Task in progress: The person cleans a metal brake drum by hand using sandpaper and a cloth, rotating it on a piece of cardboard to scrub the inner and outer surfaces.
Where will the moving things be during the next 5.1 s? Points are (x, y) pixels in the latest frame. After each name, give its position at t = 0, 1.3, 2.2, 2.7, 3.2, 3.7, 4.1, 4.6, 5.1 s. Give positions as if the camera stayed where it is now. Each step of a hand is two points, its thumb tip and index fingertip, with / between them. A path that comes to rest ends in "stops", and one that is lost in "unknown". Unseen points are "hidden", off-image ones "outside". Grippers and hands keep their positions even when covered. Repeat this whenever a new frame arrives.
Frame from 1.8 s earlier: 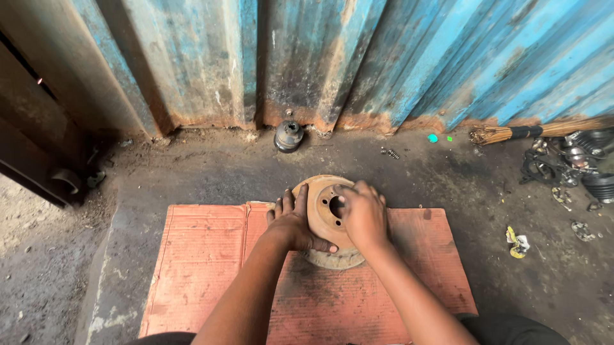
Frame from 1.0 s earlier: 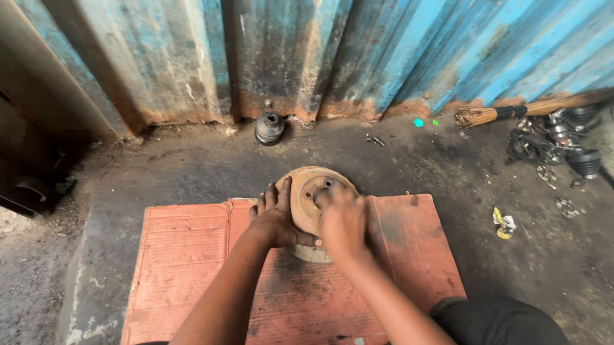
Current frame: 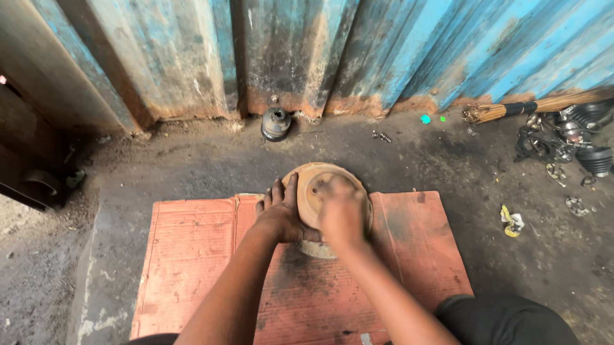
rusty metal brake drum: (325, 209) (321, 214) (332, 217) (329, 218) stops
small piece of sandpaper: hidden (361, 219) (365, 180) hidden hidden hidden hidden hidden hidden
left hand: (322, 248)/(291, 173) (308, 232)/(294, 185) (303, 254)/(280, 183) (310, 262)/(286, 183) stops
right hand: (327, 203)/(315, 188) (371, 225)/(367, 216) (374, 193)/(373, 180) (339, 204)/(323, 192) (331, 211)/(323, 203) (331, 210)/(324, 188) (331, 207)/(329, 192) (329, 210)/(327, 191) (337, 200)/(334, 188)

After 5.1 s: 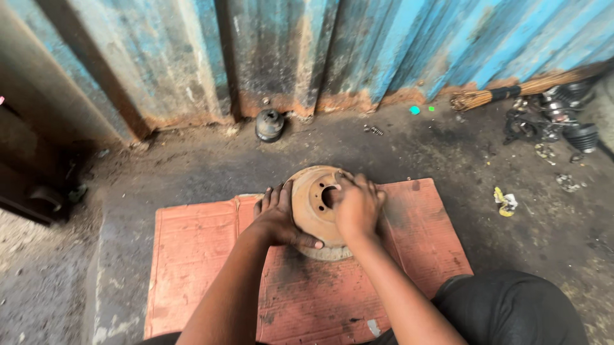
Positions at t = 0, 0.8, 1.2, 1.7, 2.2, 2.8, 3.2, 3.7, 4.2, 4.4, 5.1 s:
small piece of sandpaper: hidden hidden hidden hidden (373, 217) (371, 182) hidden hidden hidden hidden hidden
left hand: (316, 251)/(286, 177) (316, 253)/(285, 181) (318, 251)/(287, 178) (313, 249)/(285, 178) (317, 257)/(303, 174) (320, 262)/(294, 188) (315, 262)/(303, 184) stops
right hand: (339, 190)/(334, 179) (333, 193)/(326, 181) (336, 204)/(322, 185) (317, 216)/(305, 197) (372, 224)/(367, 222) (379, 194)/(376, 185) (342, 205)/(331, 191) (333, 215)/(324, 199) (348, 210)/(343, 193) (334, 221)/(327, 200) (330, 209)/(325, 202)

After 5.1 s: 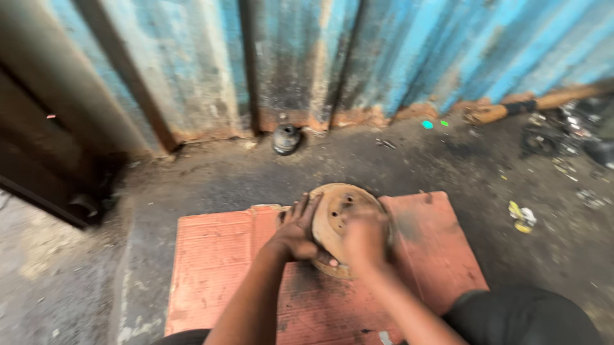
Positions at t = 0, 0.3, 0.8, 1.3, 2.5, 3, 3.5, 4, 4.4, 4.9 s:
small piece of sandpaper: hidden hidden hidden hidden hidden hidden hidden hidden (383, 194) (375, 217)
right hand: (349, 218)/(343, 212) (354, 220)/(345, 209) (358, 217)/(355, 195) (355, 207)/(353, 198) (349, 220)/(344, 201) (330, 217)/(325, 203) (343, 214)/(335, 201) (374, 235)/(353, 219) (391, 198)/(390, 186) (379, 239)/(377, 216)

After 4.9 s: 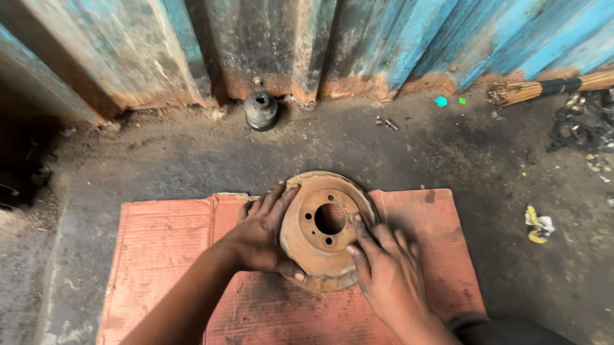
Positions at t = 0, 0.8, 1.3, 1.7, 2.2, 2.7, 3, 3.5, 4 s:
rusty metal brake drum: (326, 230) (320, 234) (317, 228) (312, 234) (313, 227) (315, 229) (314, 226) (316, 233) (320, 231)
left hand: (297, 280)/(294, 182) (295, 284)/(292, 187) (293, 281)/(289, 183) (290, 282)/(281, 183) (294, 276)/(269, 187) (296, 276)/(271, 185) (294, 278)/(271, 189) (294, 277)/(269, 187) (295, 284)/(272, 192)
right hand: (354, 249)/(356, 218) (326, 242)/(337, 196) (332, 225)/(343, 194) (318, 252)/(338, 212) (320, 243)/(341, 207) (320, 225)/(341, 190) (318, 216)/(341, 184) (321, 254)/(345, 213) (329, 272)/(346, 230)

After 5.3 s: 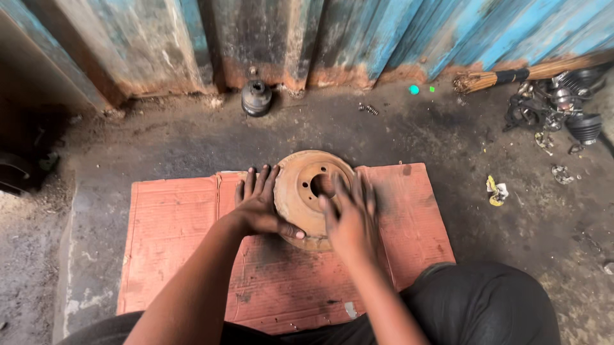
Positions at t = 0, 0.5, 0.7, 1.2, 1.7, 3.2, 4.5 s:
right hand: (323, 201)/(338, 176) (330, 219)/(333, 190) (320, 196)/(321, 175) (331, 216)/(338, 183) (327, 221)/(337, 191) (298, 243)/(308, 204) (283, 205)/(302, 173)

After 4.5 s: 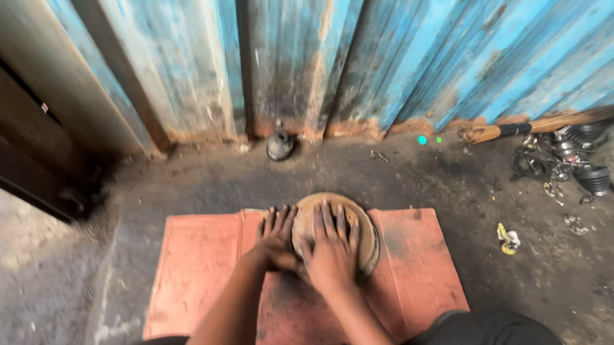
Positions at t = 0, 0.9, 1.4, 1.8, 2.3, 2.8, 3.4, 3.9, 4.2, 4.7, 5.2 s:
small piece of sandpaper: hidden hidden hidden hidden hidden (378, 216) (384, 206) (393, 197) (393, 200) (377, 216) (370, 214)
left hand: (305, 273)/(293, 205) (309, 278)/(291, 211) (311, 280)/(289, 207) (311, 279)/(292, 206) (311, 280)/(290, 207) (311, 281)/(290, 207) (316, 281)/(296, 207) (317, 278)/(296, 204) (313, 279)/(295, 205) (339, 249)/(319, 182) (367, 257)/(337, 192)
right hand: (301, 240)/(320, 210) (310, 276)/(327, 236) (332, 259)/(349, 224) (315, 267)/(340, 233) (341, 257)/(342, 230) (404, 218)/(372, 221) (396, 208)/(388, 206) (391, 205)/(392, 202) (394, 210)/(389, 205) (382, 220)/(377, 212) (372, 217)/(367, 209)

